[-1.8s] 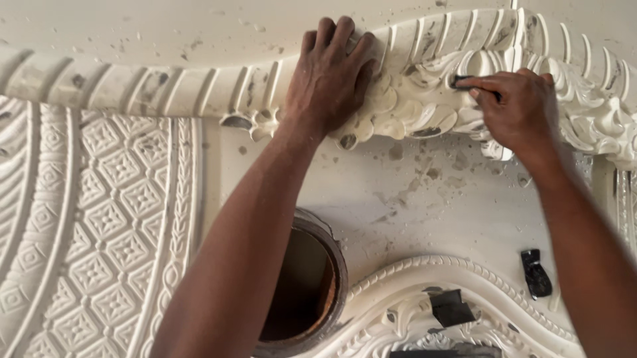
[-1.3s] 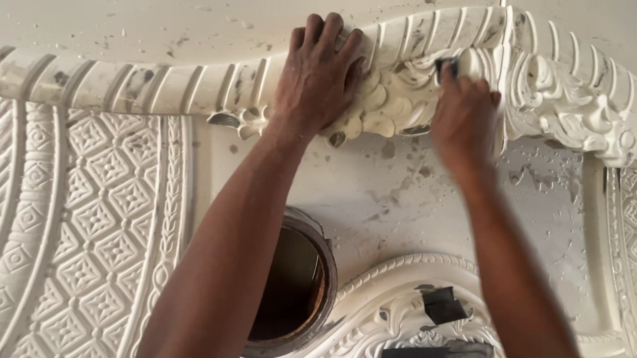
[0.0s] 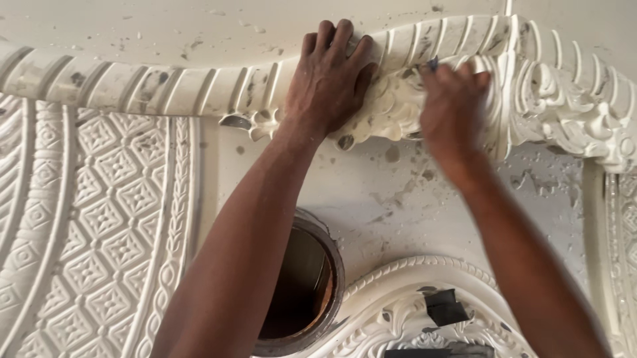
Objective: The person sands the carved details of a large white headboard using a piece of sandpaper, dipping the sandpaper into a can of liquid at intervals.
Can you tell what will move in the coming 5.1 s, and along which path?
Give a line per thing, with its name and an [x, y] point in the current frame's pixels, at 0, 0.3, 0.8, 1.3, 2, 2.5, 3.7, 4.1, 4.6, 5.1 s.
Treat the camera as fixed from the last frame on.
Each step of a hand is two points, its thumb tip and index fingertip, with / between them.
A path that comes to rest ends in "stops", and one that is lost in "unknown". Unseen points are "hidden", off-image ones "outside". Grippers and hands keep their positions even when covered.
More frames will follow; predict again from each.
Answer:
small folded piece of dark sandpaper: [433, 66] [432, 70] [425, 80] [432, 72] [438, 86] [423, 118] [420, 137] [416, 140] [435, 128] [422, 134]
right hand: [443, 79]/[431, 69] [448, 82]/[431, 71] [437, 93]/[425, 91] [446, 89]/[437, 85] [452, 98]/[436, 95] [424, 142]/[423, 122] [413, 164]/[430, 133] [412, 177]/[425, 136] [435, 161]/[445, 122] [411, 164]/[429, 130]

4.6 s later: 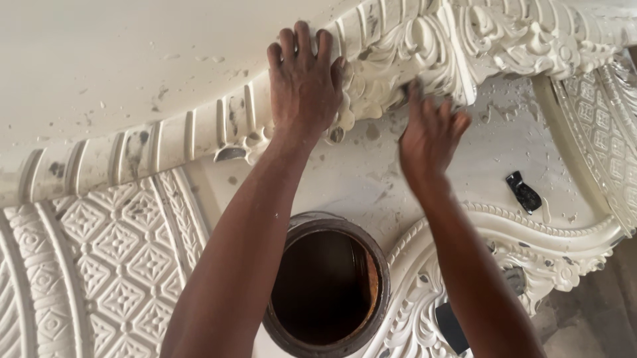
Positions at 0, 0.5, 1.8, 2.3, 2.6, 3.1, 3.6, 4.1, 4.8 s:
small folded piece of dark sandpaper: [410, 89] [401, 99] [417, 85] [423, 80] [428, 90] [400, 101] [405, 101] [409, 92] [393, 103]
right hand: [422, 118]/[418, 80] [403, 130]/[406, 93] [411, 100]/[408, 87] [421, 93]/[415, 91] [422, 108]/[421, 87] [403, 136]/[401, 97] [413, 119]/[414, 89] [400, 115]/[401, 87] [401, 112]/[393, 105]

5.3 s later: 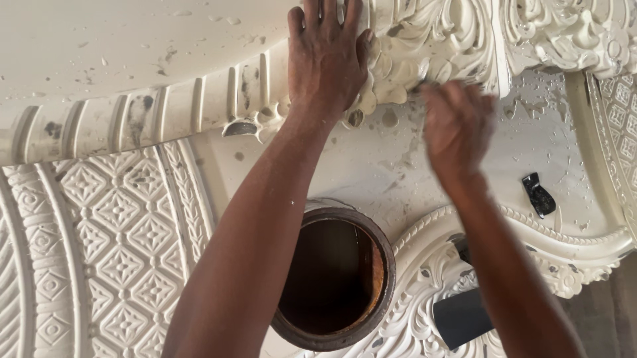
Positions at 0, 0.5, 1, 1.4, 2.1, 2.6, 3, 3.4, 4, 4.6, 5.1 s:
small folded piece of dark sandpaper: [425, 87] [441, 64] [436, 70] [425, 77] [417, 70] [414, 82] [418, 83] [407, 79] [388, 90] [405, 96] [394, 84]
left hand: [363, 33]/outside [366, 31]/outside [366, 32]/outside [366, 30]/outside [366, 28]/outside [365, 32]/[346, 0] [362, 31]/outside [364, 31]/[346, 0] [365, 24]/outside [362, 28]/outside unknown
right hand: [433, 91]/[428, 86] [440, 75]/[434, 72] [433, 93]/[434, 59] [424, 97]/[429, 63] [431, 99]/[421, 62] [423, 98]/[412, 72] [430, 102]/[417, 80] [427, 90]/[409, 79] [394, 110]/[386, 87] [409, 118]/[398, 92] [395, 113]/[385, 89]

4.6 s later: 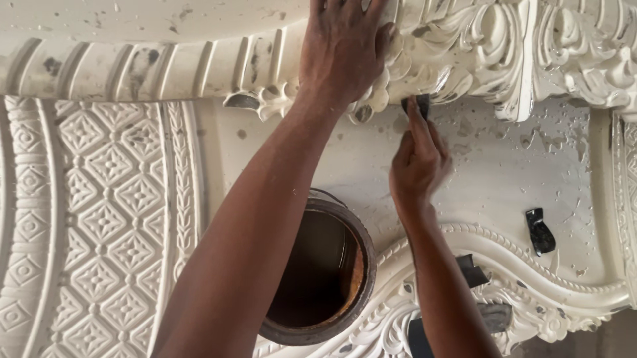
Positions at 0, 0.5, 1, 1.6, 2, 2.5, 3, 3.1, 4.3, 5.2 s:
small folded piece of dark sandpaper: [417, 104] [410, 90] [411, 101] [395, 86] [410, 79] [486, 50] [482, 64] [495, 47] [470, 46] [418, 42]
right hand: [417, 128]/[411, 99] [404, 121]/[399, 94] [401, 131]/[410, 99] [414, 99]/[401, 87] [429, 96]/[416, 84] [490, 68]/[478, 56] [489, 72]/[479, 66] [493, 63]/[486, 59] [486, 56]/[481, 52] [435, 52]/[431, 53]

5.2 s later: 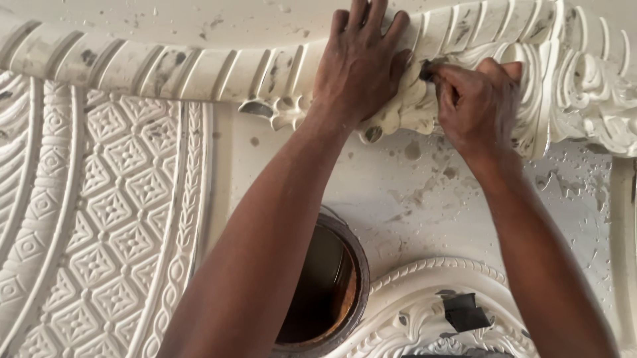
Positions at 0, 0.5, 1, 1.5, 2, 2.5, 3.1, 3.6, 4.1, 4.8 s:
small folded piece of dark sandpaper: [429, 70] [452, 78] [427, 70] [461, 53] [484, 64] [421, 181] [349, 313] [451, 105] [431, 76] [434, 93]
left hand: [404, 52]/[398, 16] [408, 43]/[402, 5] [396, 45]/[388, 5] [395, 47]/[386, 10] [390, 43]/[382, 3] [388, 58]/[389, 35] [349, 64]/[352, 44] [346, 67]/[348, 41] [347, 68]/[345, 40] [345, 68]/[342, 41]
right hand: [446, 80]/[441, 81] [471, 88]/[468, 80] [445, 85]/[440, 76] [476, 65]/[470, 62] [492, 98]/[478, 95] [263, 290]/[258, 287] [377, 335]/[355, 320] [438, 122]/[445, 110] [435, 80]/[439, 62] [429, 92]/[431, 88]

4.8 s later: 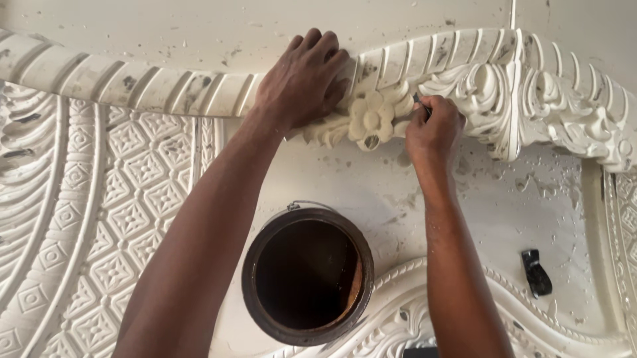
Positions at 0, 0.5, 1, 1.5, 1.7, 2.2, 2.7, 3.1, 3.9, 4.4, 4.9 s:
small folded piece of dark sandpaper: [421, 103] [428, 118] [407, 113] [410, 102] [407, 100] [402, 111] [420, 100] [412, 98] [405, 85] [405, 84] [431, 66]
right hand: [417, 102]/[419, 99] [415, 118]/[419, 113] [420, 115]/[420, 105] [413, 118]/[411, 106] [414, 115]/[405, 102] [417, 120]/[407, 106] [426, 114]/[410, 99] [420, 103]/[413, 97] [417, 91]/[402, 84] [412, 88]/[403, 82] [436, 76]/[422, 68]

